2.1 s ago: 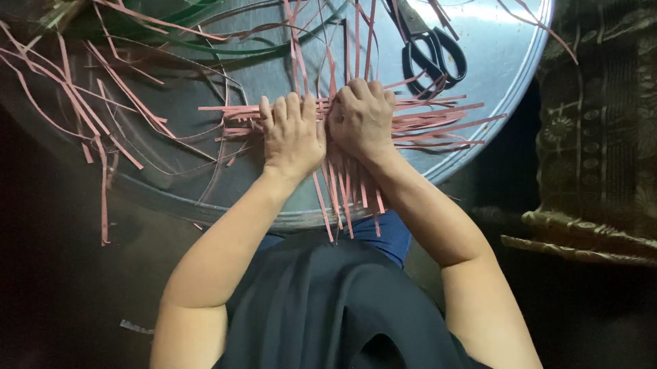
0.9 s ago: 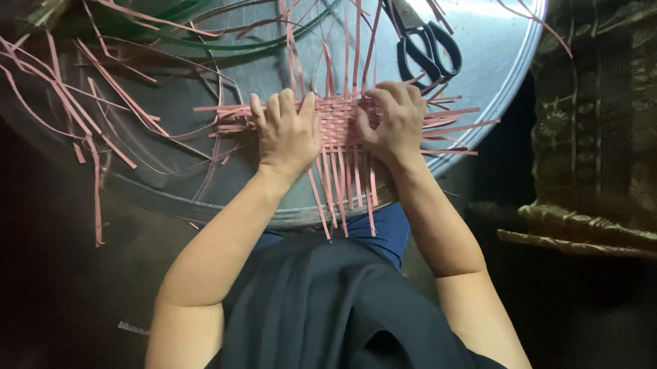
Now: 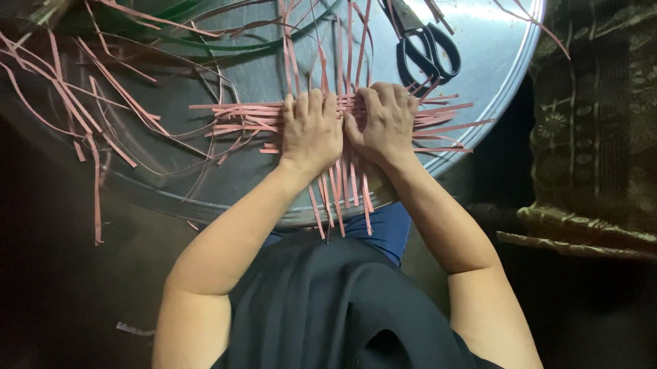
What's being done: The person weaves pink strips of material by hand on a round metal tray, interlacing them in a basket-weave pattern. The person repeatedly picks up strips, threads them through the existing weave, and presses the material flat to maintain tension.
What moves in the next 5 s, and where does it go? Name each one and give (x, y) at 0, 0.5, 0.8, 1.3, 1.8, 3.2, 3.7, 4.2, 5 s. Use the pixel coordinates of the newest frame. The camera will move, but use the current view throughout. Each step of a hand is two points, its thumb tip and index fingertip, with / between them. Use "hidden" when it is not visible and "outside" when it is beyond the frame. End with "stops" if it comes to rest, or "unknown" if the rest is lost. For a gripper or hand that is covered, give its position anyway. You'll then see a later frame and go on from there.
pink woven mat: (339, 125) (340, 124) (340, 123) (333, 127) (333, 127) (333, 127) (333, 127) (333, 127) (324, 124)
pink weaving strip: (95, 152) (95, 152) (95, 152) (95, 152) (106, 138) (299, 50) (304, 46) (334, 37) hidden
left hand: (341, 117)/(330, 97) (341, 119)/(332, 100) (343, 116)/(334, 97) (185, 109)/(191, 112) (103, 99)/(89, 112) unknown
right hand: (344, 118)/(361, 93) (345, 118)/(362, 99) (348, 118)/(365, 87) (351, 85)/(363, 60) (397, 35)/(406, 18) (377, 88)/(355, 45) (325, 86)/(315, 83) (354, 87)/(358, 46) (460, 27)/(464, 5)

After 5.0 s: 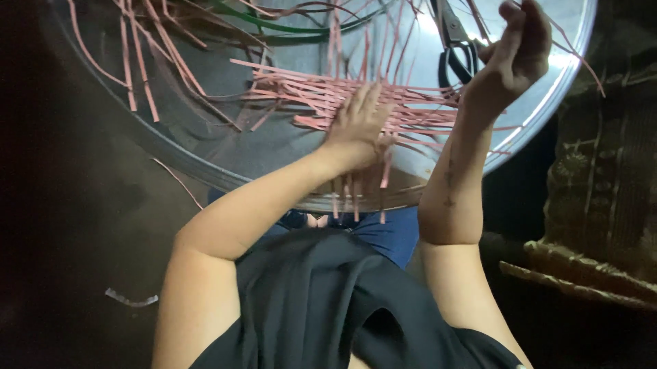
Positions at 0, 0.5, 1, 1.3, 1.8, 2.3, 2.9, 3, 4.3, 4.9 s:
pink weaving strip: hidden hidden (473, 10) (459, 31) (482, 67) (474, 72) (476, 83) (478, 87) (475, 74) (475, 72)
left hand: (392, 135)/(393, 99) (396, 85)/(397, 77) (382, 92)/(403, 90) (384, 97)/(405, 90) (393, 82)/(394, 68) (393, 86)/(400, 59) (398, 89)/(410, 66) (398, 87)/(409, 67) (386, 68)/(393, 61) (382, 64)/(382, 46)
right hand: (517, 29)/(527, 7) outside (460, 14)/outside (441, 16)/(434, 14) (459, 48)/(449, 38) (455, 49)/(446, 41) (454, 43)/(441, 33) (449, 52)/(436, 46) (430, 50)/(424, 50) (428, 49)/(418, 50)

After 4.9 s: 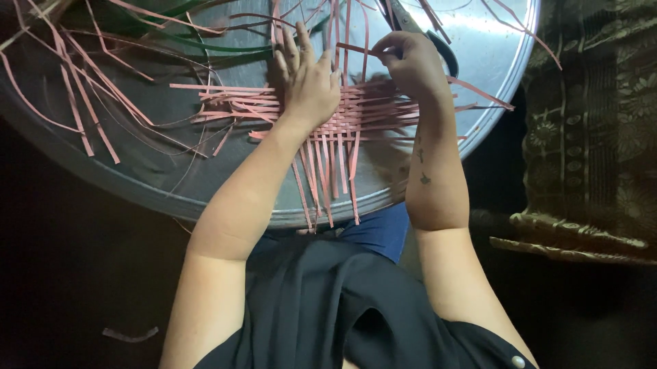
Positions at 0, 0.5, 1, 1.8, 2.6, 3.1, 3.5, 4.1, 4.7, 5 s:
pink weaving strip: (427, 71) (421, 70) (424, 75) (408, 69) (406, 70) (405, 70) (404, 71) (402, 74) stops
left hand: (339, 71)/(336, 52) (338, 76)/(336, 73) (335, 76)/(335, 76) (322, 65)/(319, 71) (316, 65)/(306, 76) (314, 66)/(309, 75) (304, 74)/(307, 77) (301, 76)/(308, 74) (304, 82)/(307, 80) (302, 81)/(308, 79)
right hand: (380, 52)/(371, 54) (373, 53)/(365, 56) (375, 58)/(368, 59) (357, 64)/(360, 61) (362, 70)/(363, 62) (362, 69)/(362, 62) (362, 70)/(362, 63) stops

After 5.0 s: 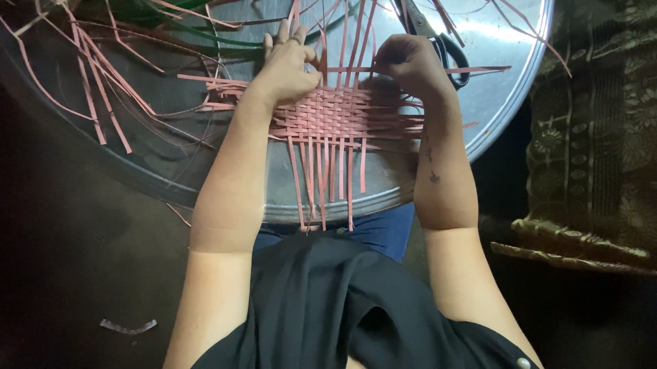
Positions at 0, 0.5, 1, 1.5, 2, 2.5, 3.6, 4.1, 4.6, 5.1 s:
pink weaving strip: (415, 70) (413, 70) (411, 71) (405, 68) (407, 72) (399, 71) (398, 70) (384, 65) (384, 75) (395, 79)
left hand: (317, 76)/(324, 75) (316, 71)/(322, 70) (314, 70)/(321, 71) (312, 71)/(317, 77) (308, 72)/(320, 73) (301, 67)/(319, 61) (304, 72)/(296, 82) (283, 64)/(277, 77) (289, 68)/(277, 81) (317, 38)/(305, 63)
right hand: (373, 66)/(375, 63) (373, 66)/(374, 62) (375, 67)/(372, 64) (367, 65)/(371, 49) (384, 68)/(381, 67) (378, 70)/(378, 65) (310, 95)/(319, 59) (307, 99)/(314, 62) (307, 92)/(316, 69) (323, 80)/(321, 73)

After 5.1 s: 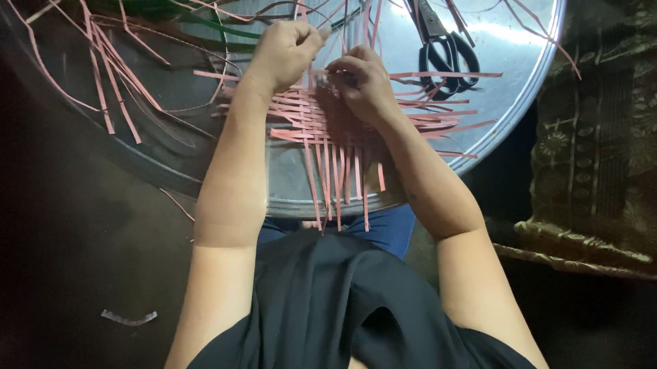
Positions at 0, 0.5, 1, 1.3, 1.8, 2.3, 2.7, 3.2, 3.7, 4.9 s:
pink weaving strip: (404, 75) (404, 75) (402, 76) (404, 74) (402, 77) (404, 78) (402, 78) (403, 79) (404, 80) (358, 73)
left hand: (328, 31)/(315, 57) (324, 64)/(327, 57) (328, 64)/(323, 50) (326, 59)/(322, 59) (317, 73)/(311, 73) (326, 74)/(315, 67) (303, 53)/(299, 58) (309, 63)/(306, 43) (304, 68)/(315, 62) (249, 75)/(259, 76)
right hand: (332, 75)/(330, 68) (329, 80)/(327, 73) (334, 79)/(330, 72) (337, 76)/(333, 70) (336, 75)/(331, 70) (329, 76)/(326, 69) (329, 77)/(325, 71) (327, 77)/(326, 73) (334, 78)/(329, 71) (318, 83)/(330, 57)

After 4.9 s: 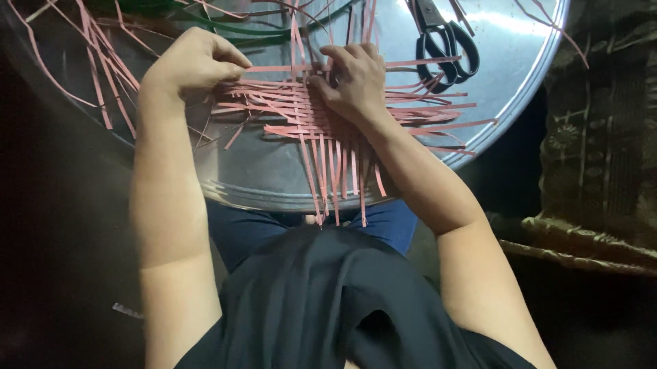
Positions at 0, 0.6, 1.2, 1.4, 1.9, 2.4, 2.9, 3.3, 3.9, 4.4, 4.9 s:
pink woven mat: (332, 111) (332, 106) (334, 107) (336, 109) (341, 108) stops
pink weaving strip: (351, 66) (339, 63) (327, 63) (328, 63) (332, 61) (333, 68) (333, 75) (335, 78) (341, 77) (334, 80) (334, 82)
left hand: (240, 70)/(251, 70) (231, 58)/(232, 44) (317, 107)/(314, 69) (326, 103)/(325, 68) (338, 99)/(328, 58) (340, 106)/(328, 62) (342, 104)/(327, 76) (341, 105)/(326, 84) (344, 100)/(332, 71) (359, 114)/(343, 79) (357, 114)/(342, 81)
right hand: (311, 77)/(323, 50) (306, 78)/(316, 65) (368, 65)/(382, 44) (346, 102)/(374, 60) (344, 105)/(365, 56) (353, 88)/(361, 71) (353, 86)/(360, 75) (353, 87)/(361, 82) (375, 103)/(386, 79) (379, 136)/(377, 84) (378, 141)/(371, 93)

